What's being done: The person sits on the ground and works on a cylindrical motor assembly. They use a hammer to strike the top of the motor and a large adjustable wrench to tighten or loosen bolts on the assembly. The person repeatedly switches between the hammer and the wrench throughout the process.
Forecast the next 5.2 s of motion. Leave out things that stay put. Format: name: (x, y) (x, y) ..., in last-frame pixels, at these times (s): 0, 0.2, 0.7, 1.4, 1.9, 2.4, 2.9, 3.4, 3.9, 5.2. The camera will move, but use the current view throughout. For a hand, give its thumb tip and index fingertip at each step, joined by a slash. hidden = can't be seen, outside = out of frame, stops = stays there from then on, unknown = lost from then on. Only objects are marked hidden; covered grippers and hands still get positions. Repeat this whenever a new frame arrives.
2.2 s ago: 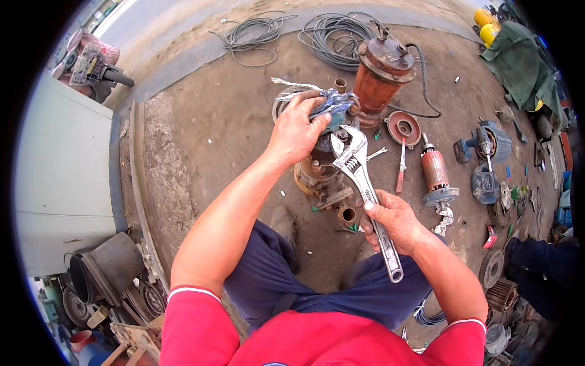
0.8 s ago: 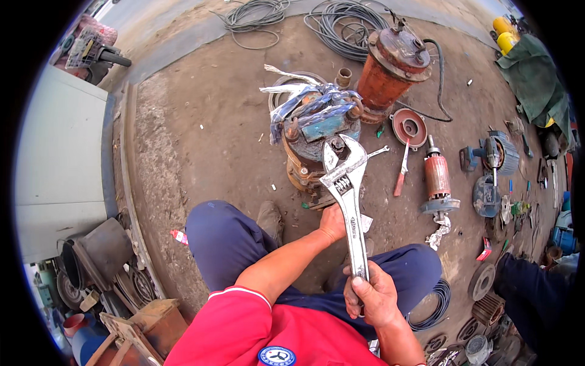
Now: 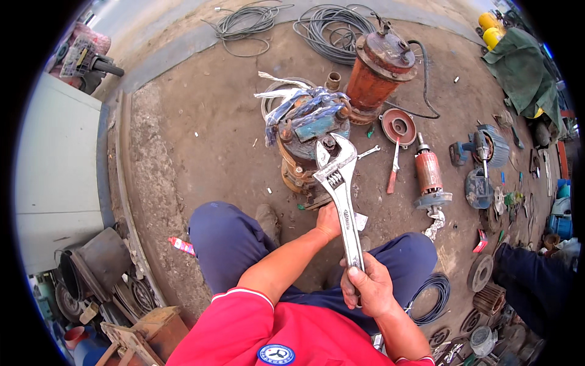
large silver adjustable wrench: (346, 212) (349, 207) (357, 211) (348, 210) (341, 212) (348, 209) (366, 206) (369, 197) (379, 182) (372, 206)
rusty cylindrical pump motor with blue rope: (308, 146) (308, 144) (309, 149) (308, 152) (306, 149) (309, 148) (313, 150) (312, 144) (320, 143) (313, 147)
right hand: (351, 267)/(343, 265) (355, 241)/(344, 238) (341, 173)/(337, 178) (356, 258)/(344, 261) (346, 260)/(337, 262) (355, 256)/(346, 257) (364, 262)/(371, 254) (385, 260)/(393, 235) (396, 249)/(398, 228) (383, 275)/(399, 251)

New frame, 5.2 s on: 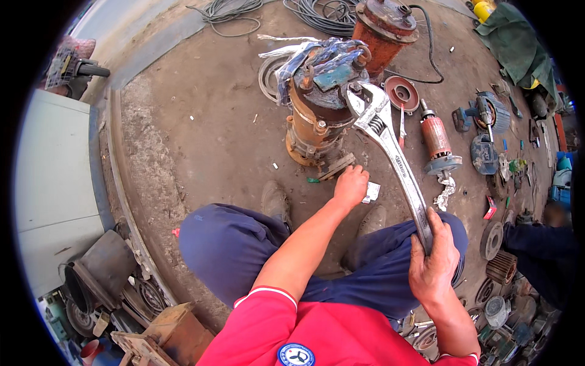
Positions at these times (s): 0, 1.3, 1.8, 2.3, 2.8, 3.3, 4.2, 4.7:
large silver adjustable wrench: (398, 162) (426, 247) (423, 251) hidden hidden hidden hidden hidden
steel sledge hammer with metal handle: hidden (407, 244) (407, 244) (431, 232) (490, 194) (430, 134) (408, 121) (408, 93)
left hand: (363, 182)/(362, 180) (397, 153)/(394, 147) (419, 151)/(431, 146) (313, 60)/(301, 48) (332, 51)/(326, 48) (333, 53)/(329, 49) (323, 43)/(324, 55) (323, 45)/(328, 54)
right hand: (417, 237)/(433, 207) (411, 261)/(411, 266) (397, 262)/(408, 259) (407, 239)/(406, 241) (482, 194)/(482, 183) (432, 136)/(438, 104) (409, 125)/(412, 93) (419, 85)/(415, 66)

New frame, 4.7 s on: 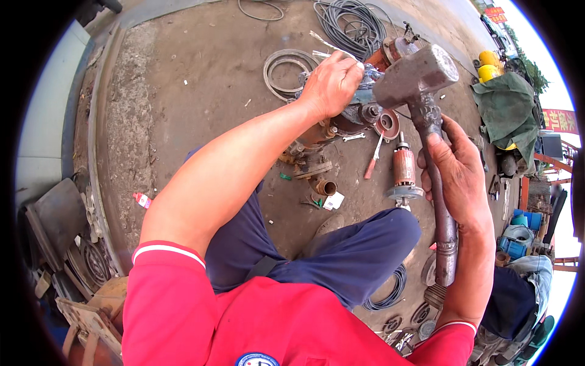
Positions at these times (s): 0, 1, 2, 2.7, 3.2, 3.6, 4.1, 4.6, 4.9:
steel sledge hammer with metal handle: (431, 137) (435, 145) (425, 161) (422, 150) (434, 138) (439, 137) (429, 155) (430, 163) (431, 153)
right hand: (434, 132)/(430, 116) (428, 138)/(422, 126) (416, 153)/(418, 131) (420, 143)/(415, 124) (430, 129)/(423, 114) (441, 127)/(429, 115) (422, 148)/(417, 132) (428, 160)/(424, 141) (426, 151)/(423, 131)

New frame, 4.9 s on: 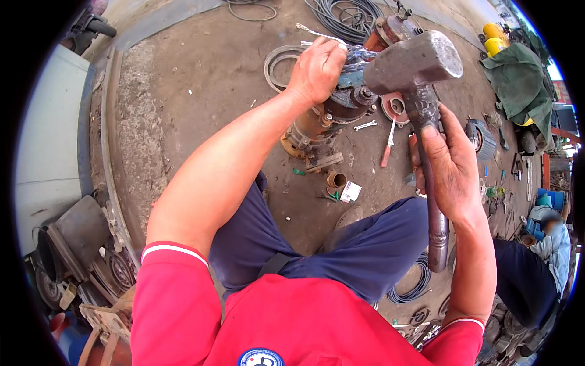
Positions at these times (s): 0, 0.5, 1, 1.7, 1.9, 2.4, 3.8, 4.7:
steel sledge hammer with metal handle: (426, 128) (418, 122) (448, 104) (433, 128) (468, 126) (424, 140) (430, 114) (428, 126)
right hand: (423, 126)/(420, 106) (424, 117)/(420, 98) (457, 90)/(442, 75) (433, 113)/(425, 102) (466, 115)/(452, 96) (421, 132)/(421, 112) (424, 111)/(414, 92) (421, 113)/(407, 103)

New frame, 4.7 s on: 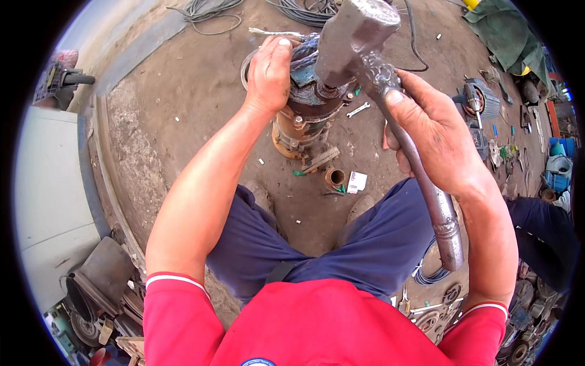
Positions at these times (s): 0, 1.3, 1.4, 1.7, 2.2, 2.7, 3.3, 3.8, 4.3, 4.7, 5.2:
large silver adjustable wrench: hidden hidden hidden hidden (418, 231) (410, 236) (442, 214) (423, 173) (372, 154) (345, 138) (364, 142)
steel sledge hammer with metal handle: (395, 110) (441, 129) (459, 136) (422, 173) (403, 184) (397, 184) stops
left hand: (283, 42)/(299, 46) (262, 39)/(285, 46) (257, 39)/(281, 46) (253, 51)/(265, 56) (196, 49)/(212, 45) (254, 68)/(253, 44) (349, 183)/(343, 172) (350, 172)/(343, 170) (351, 173)/(346, 172) stops
right hand: (388, 93)/(375, 83) (419, 119)/(413, 85) (443, 147)/(445, 117) (414, 188)/(418, 172) (387, 197)/(398, 184) (395, 255)/(404, 254) (427, 222)/(429, 219) (411, 212)/(407, 210) (380, 204)/(378, 200) (345, 117)/(332, 125) (348, 119)/(339, 122)

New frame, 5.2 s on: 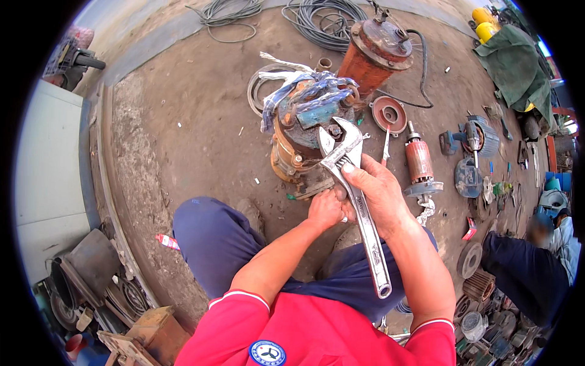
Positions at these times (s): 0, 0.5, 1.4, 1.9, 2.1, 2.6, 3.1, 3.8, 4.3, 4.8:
large silver adjustable wrench: (358, 203) (357, 205) (352, 201) (343, 201) (344, 201) (346, 199) (347, 207) (345, 208) (362, 199) (355, 198)
right hand: (347, 165)/(338, 164) (337, 161)/(329, 164) (349, 232)/(339, 232) (347, 253)/(336, 257) (345, 249)/(335, 252) (353, 261)/(342, 264) (352, 255)/(342, 257) (351, 258)/(340, 261) (375, 245)/(366, 252) (351, 253)/(361, 233)

